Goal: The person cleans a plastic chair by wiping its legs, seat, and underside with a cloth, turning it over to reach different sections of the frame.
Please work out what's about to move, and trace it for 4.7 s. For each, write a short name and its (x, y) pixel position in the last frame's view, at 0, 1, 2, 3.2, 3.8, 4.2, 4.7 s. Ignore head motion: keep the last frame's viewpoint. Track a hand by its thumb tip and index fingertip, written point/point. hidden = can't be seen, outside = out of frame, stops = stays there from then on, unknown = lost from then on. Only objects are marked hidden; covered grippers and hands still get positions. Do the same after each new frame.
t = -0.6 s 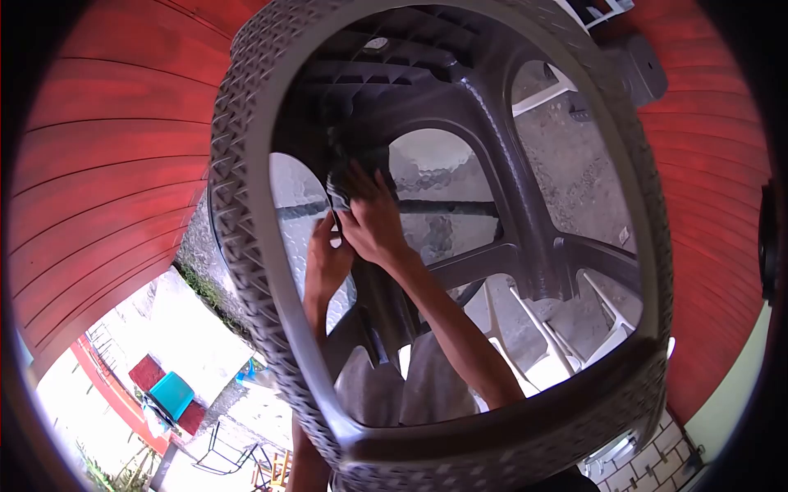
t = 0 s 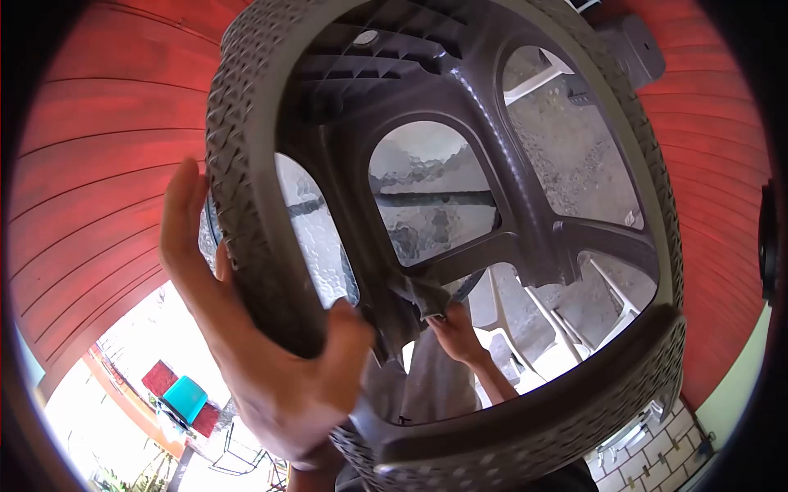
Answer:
dark brown plastic stool chair: (441, 228) (432, 202) (419, 202) (425, 202) (431, 203) (437, 204) (438, 199)
dark grey cloth: (422, 296) (545, 254) (448, 130) (417, 279) (566, 228) (450, 260) (465, 351)
left hand: (316, 306)/(179, 168) (328, 209)/(302, 179) (334, 219)/(299, 190) (323, 200)/(323, 185) (320, 195)/(323, 179) stops
right hand: (424, 314)/(417, 294) (520, 291)/(529, 265) (450, 169)/(451, 114) (425, 321)/(404, 290) (555, 269)/(560, 252) (443, 281)/(441, 253) (487, 355)/(480, 349)

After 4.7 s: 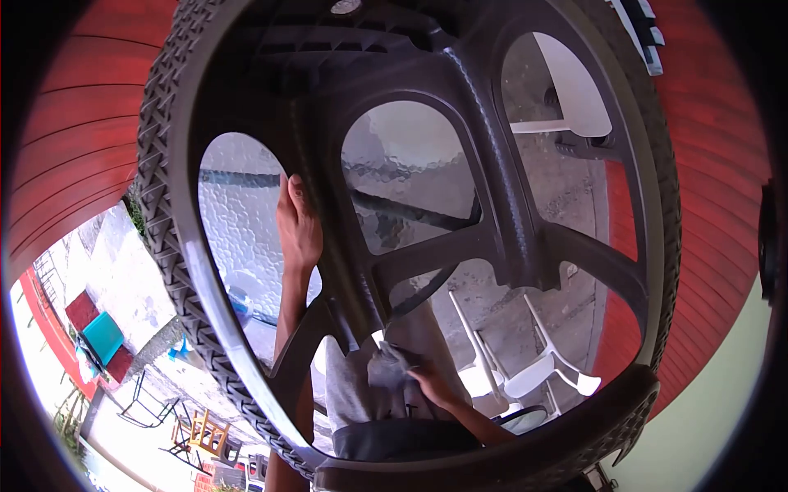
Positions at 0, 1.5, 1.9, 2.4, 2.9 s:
dark grey cloth: (392, 363) (507, 259) (467, 224) (355, 282) (341, 127)
right hand: (412, 371)/(407, 364) (511, 286)/(516, 272) (449, 246)/(449, 230) (350, 300)/(348, 264) (338, 159)/(341, 135)

